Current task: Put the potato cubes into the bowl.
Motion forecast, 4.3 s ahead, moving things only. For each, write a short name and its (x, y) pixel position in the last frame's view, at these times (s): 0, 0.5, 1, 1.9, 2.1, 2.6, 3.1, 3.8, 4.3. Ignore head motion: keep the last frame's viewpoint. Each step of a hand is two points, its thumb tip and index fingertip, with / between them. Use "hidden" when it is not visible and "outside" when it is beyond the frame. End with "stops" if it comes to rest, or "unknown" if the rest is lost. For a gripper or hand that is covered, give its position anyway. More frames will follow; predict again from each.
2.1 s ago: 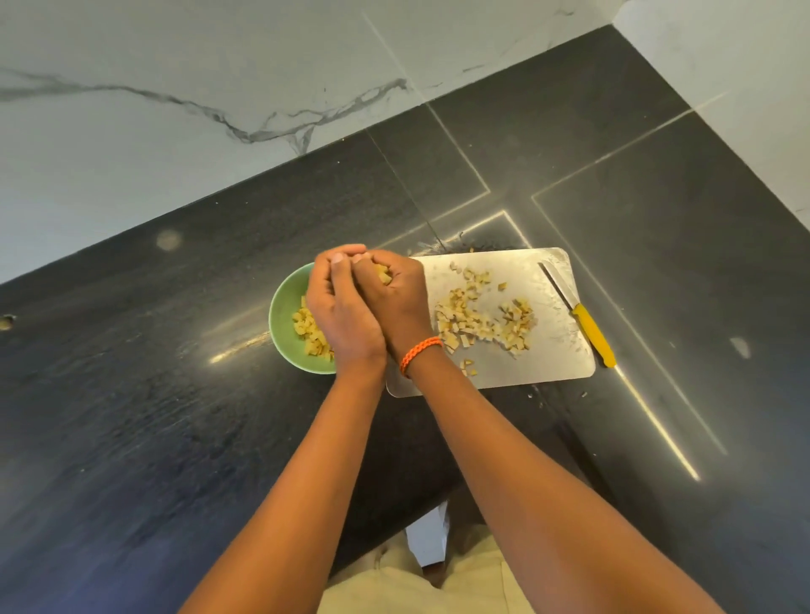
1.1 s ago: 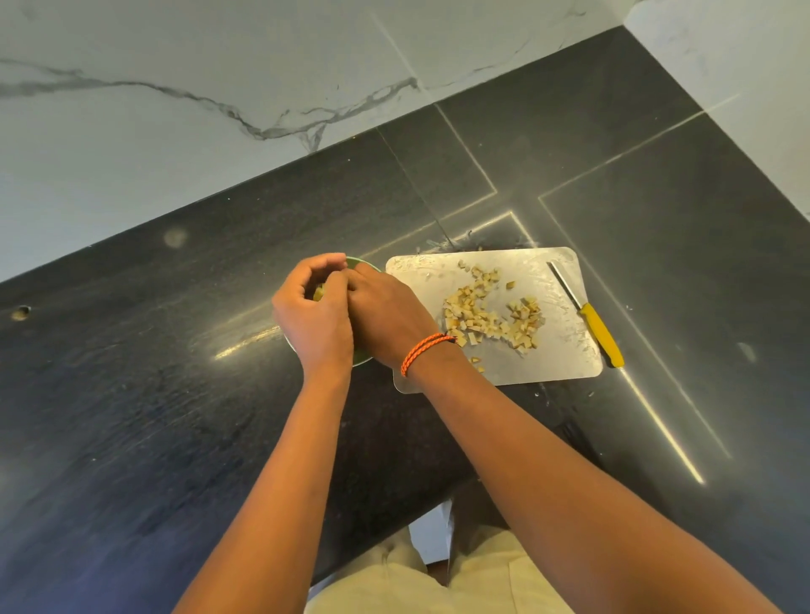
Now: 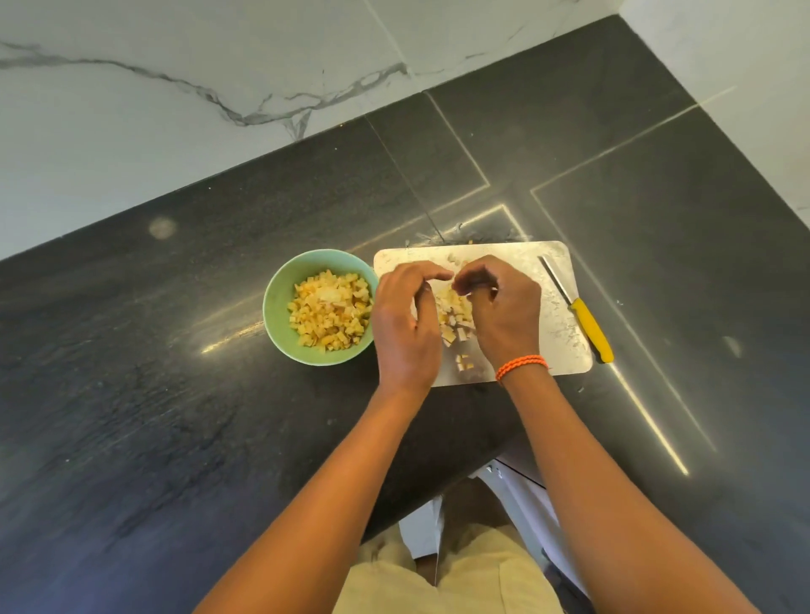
diced potato cubes: (454, 314) (459, 309) (474, 311) (465, 311) (482, 312) (469, 308) (472, 290) (481, 285) (485, 284)
left hand: (419, 291)/(442, 277) (418, 292)/(427, 268) (426, 293)/(434, 274) (429, 295)/(437, 277) (433, 294)/(442, 277) (445, 302)/(456, 281) (424, 307)/(439, 269) (438, 299)/(441, 265) (439, 300)/(437, 264)
right hand: (483, 284)/(461, 277) (488, 260)/(472, 239) (520, 281)/(500, 276) (493, 262)/(482, 255) (532, 304)/(507, 288) (495, 289)/(486, 268) (435, 352)/(442, 308) (433, 321)/(433, 283) (438, 312)/(433, 282)

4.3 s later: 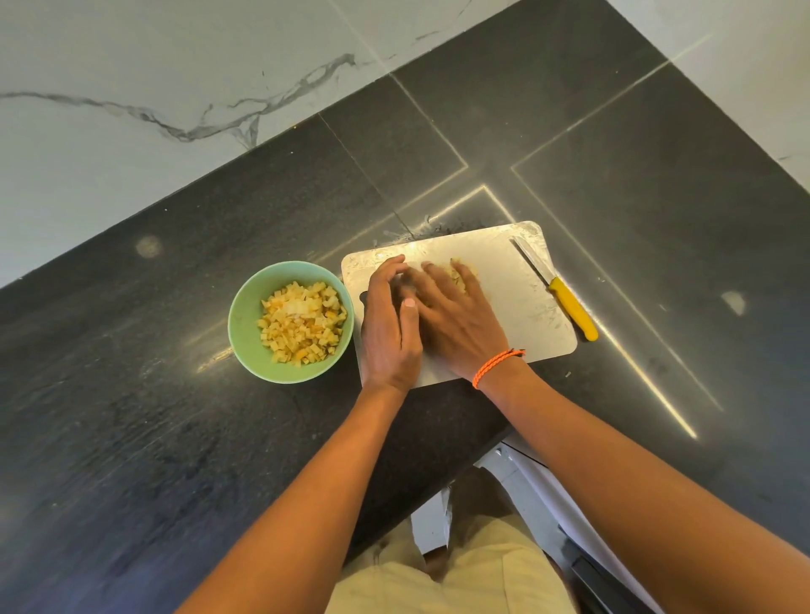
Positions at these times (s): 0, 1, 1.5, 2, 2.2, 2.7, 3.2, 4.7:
diced potato cubes: (456, 279) (447, 274) (452, 273) (453, 270) (428, 265) (293, 273) (294, 287) (459, 305)
left hand: (408, 301)/(403, 263) (414, 300)/(405, 267) (419, 298)/(411, 269) (411, 257)/(430, 244) (392, 248)/(429, 240) (253, 264)/(299, 248) (242, 267)/(285, 259) (399, 297)/(411, 273)
right hand: (412, 311)/(404, 281) (447, 279)/(443, 272) (449, 279)/(453, 281) (457, 245)/(454, 267) (429, 240)/(409, 247) (293, 263)/(282, 273) (272, 272)/(281, 284) (486, 289)/(476, 281)

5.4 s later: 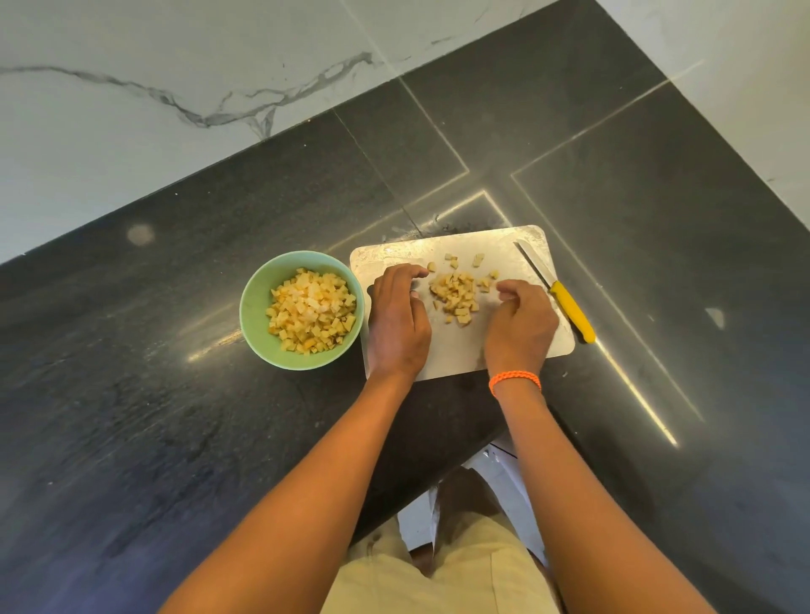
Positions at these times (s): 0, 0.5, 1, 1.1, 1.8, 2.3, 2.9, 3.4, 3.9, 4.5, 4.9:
diced potato cubes: (456, 295) (456, 295) (441, 282) (437, 284) (469, 301) (454, 300) (446, 284) (453, 296) (475, 274) (303, 282) (466, 323)
left hand: (410, 299)/(423, 276) (410, 298)/(423, 275) (409, 298)/(421, 272) (408, 296)/(419, 271) (404, 296)/(408, 265) (402, 297)/(407, 266) (405, 300)/(410, 266) (407, 303)/(410, 268) (414, 283)/(429, 265) (261, 271)/(281, 257) (282, 261)/(299, 248)
right hand: (518, 301)/(504, 284) (526, 294)/(519, 268) (472, 272)/(463, 252) (463, 265)/(456, 246) (517, 293)/(508, 271) (480, 301)/(477, 280) (458, 289)/(448, 282) (446, 290)/(456, 296) (461, 251)/(460, 282) (295, 258)/(305, 277) (313, 254)/(314, 266)

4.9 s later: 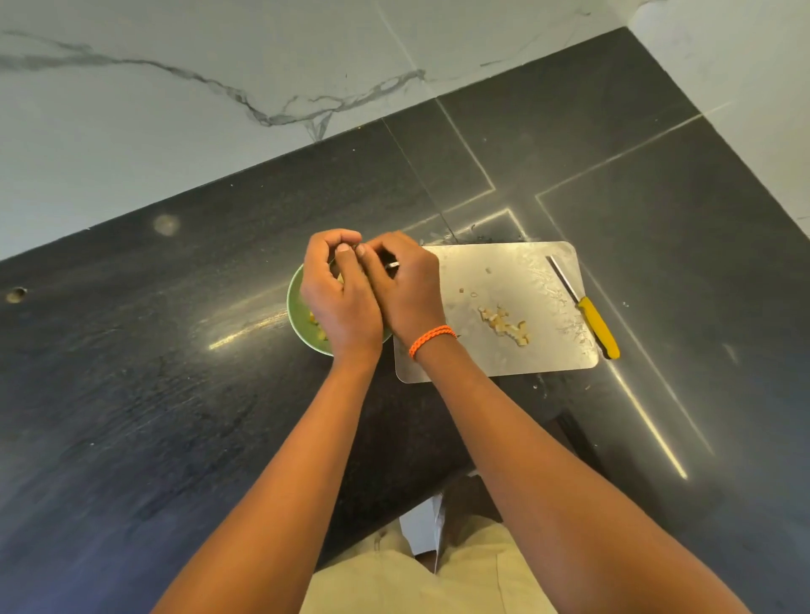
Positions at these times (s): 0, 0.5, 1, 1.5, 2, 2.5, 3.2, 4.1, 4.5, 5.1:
diced potato cubes: (504, 325) (498, 320) (492, 316) (488, 312) (496, 318) (504, 324) (497, 316) (498, 304) (495, 299) (492, 292)
left hand: (338, 252)/(355, 242) (417, 262)/(433, 254) (443, 307)/(458, 292) (433, 318)/(453, 290) (433, 315)/(442, 297) (440, 313)/(447, 293) stops
right hand: (366, 249)/(364, 260) (492, 238)/(480, 277) (487, 291)/(478, 282) (505, 274)/(502, 259) (464, 319)/(458, 306) (507, 322)/(507, 292) (509, 319)/(509, 307) (519, 317)/(518, 300) (471, 309)/(484, 283) (491, 300)/(492, 299)

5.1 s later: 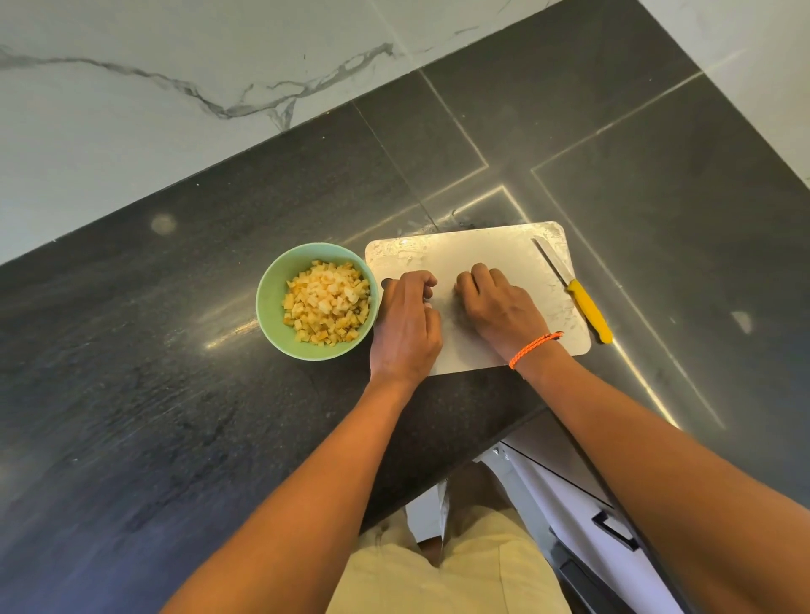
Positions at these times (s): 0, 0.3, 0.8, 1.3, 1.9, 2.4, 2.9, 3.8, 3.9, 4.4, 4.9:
diced potato cubes: (472, 282) (471, 278) (486, 275) (309, 296) (478, 317) (478, 317) (478, 317) (492, 316) (494, 315) (499, 315) (490, 300)
left hand: (423, 309)/(430, 284) (425, 310)/(432, 287) (433, 292)/(451, 274) (282, 279)/(290, 254) (285, 274)/(292, 248) (327, 260)/(344, 243) (424, 288)/(448, 273) (433, 309)/(445, 289) (431, 310)/(444, 289) (438, 309)/(446, 289) (438, 312)/(447, 290)
right hand: (475, 289)/(475, 288) (474, 298)/(480, 292) (467, 252)/(471, 286) (323, 239)/(334, 254) (336, 268)/(333, 265) (415, 272)/(388, 257) (489, 289)/(481, 254) (496, 322)/(491, 284) (495, 324)/(490, 297) (505, 318)/(506, 303) (500, 322)/(492, 311)

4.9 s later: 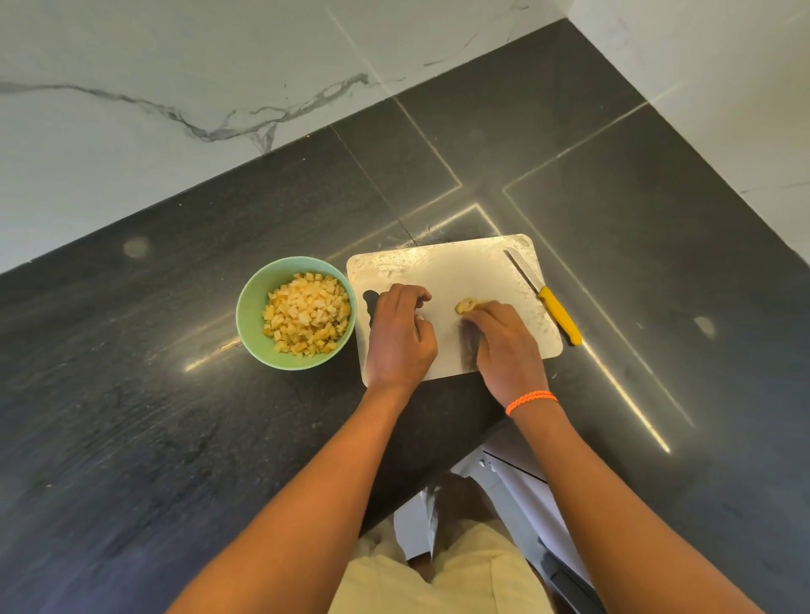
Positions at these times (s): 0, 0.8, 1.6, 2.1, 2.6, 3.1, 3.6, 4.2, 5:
left hand: (418, 320)/(425, 299) (452, 321)/(437, 304) (449, 325)/(437, 307) (423, 322)/(434, 294) (413, 352)/(395, 329) (400, 332)/(405, 313) stops
right hand: (477, 328)/(469, 318) (494, 320)/(494, 291) (464, 334)/(461, 317) (455, 299)/(459, 296) (340, 279)/(333, 274) (412, 270)/(403, 265) (455, 335)/(453, 301) (495, 374)/(487, 329) (481, 321)/(483, 305)

